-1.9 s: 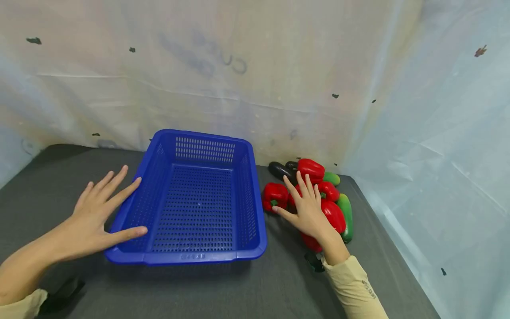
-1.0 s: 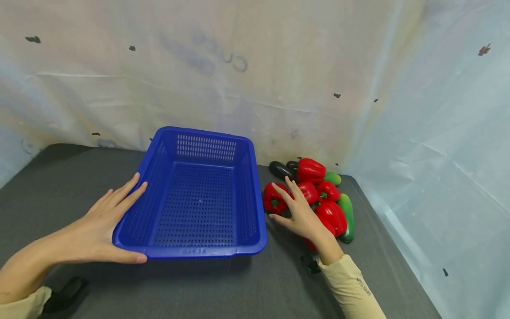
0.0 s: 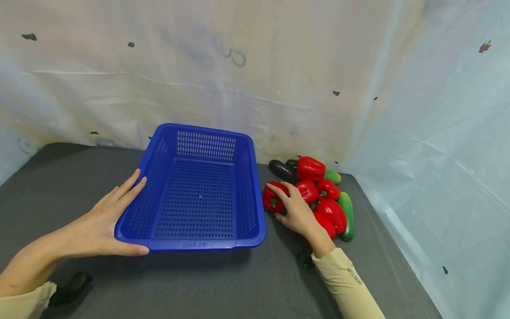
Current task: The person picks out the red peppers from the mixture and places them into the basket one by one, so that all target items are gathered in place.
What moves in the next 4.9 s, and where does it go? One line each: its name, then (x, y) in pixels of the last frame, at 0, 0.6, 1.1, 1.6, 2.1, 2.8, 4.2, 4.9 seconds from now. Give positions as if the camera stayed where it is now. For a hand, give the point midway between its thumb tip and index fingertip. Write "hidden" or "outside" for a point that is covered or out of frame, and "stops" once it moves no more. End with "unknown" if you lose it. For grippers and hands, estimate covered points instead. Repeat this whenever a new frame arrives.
red bell pepper: (275, 197) (274, 194) (275, 186) (279, 176) (278, 169) (265, 161) (227, 140) (207, 137)
right hand: (268, 200) (268, 196) (271, 188) (273, 178) (273, 172) (259, 163) (221, 142) (200, 138)

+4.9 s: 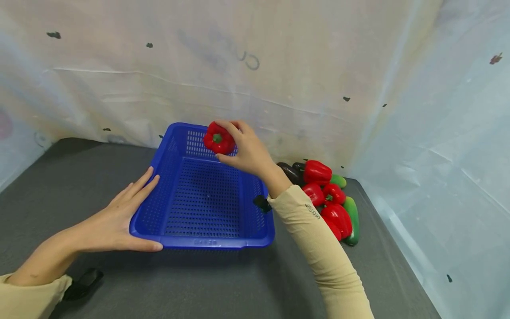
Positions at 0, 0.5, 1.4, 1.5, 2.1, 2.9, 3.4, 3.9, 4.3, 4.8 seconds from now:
red bell pepper: (219, 138) (207, 144) (196, 158) (195, 158) (193, 159) (190, 161) stops
right hand: (212, 139) (200, 144) (189, 156) (189, 156) (196, 151) (190, 162) (191, 165) (194, 164) (200, 162) (210, 161)

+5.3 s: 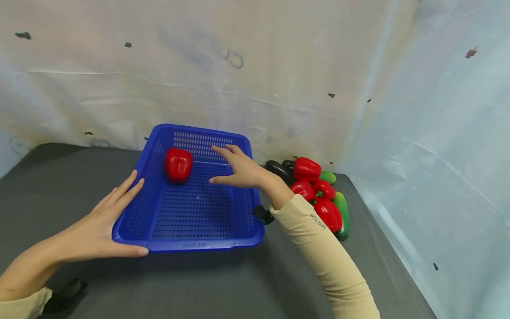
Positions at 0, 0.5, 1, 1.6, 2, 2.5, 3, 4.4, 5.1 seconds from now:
red bell pepper: (302, 192) (302, 192) (302, 192) (302, 192) (302, 192) (302, 192) (297, 192) (290, 194) (283, 185)
right hand: (207, 164) (220, 167) (233, 171) (257, 175) (268, 182) (282, 185) (289, 192) (281, 195) (276, 189)

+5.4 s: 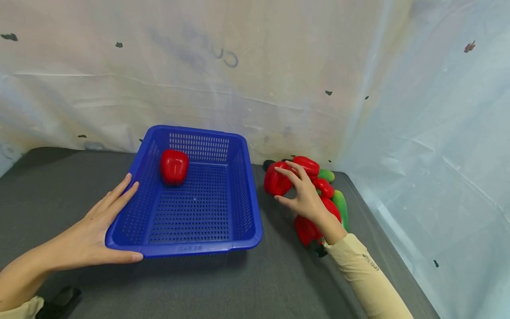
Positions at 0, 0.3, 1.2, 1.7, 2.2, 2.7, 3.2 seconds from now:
red bell pepper: (279, 179) (274, 169) (257, 144) (242, 141) (227, 139) (212, 142) (208, 152)
right hand: (272, 182) (269, 172) (251, 148) unknown

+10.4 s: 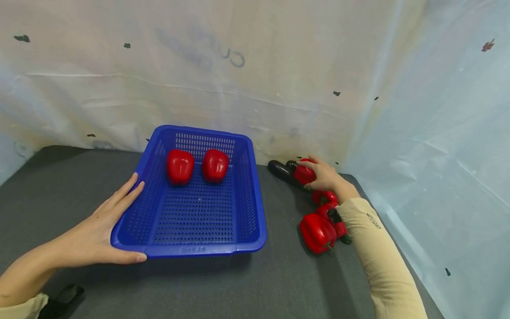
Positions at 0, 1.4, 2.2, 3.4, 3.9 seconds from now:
red bell pepper: (306, 172) (302, 178) (301, 169) (279, 168) (270, 166)
right hand: (299, 174) (296, 177) (293, 171) (272, 172) (263, 169)

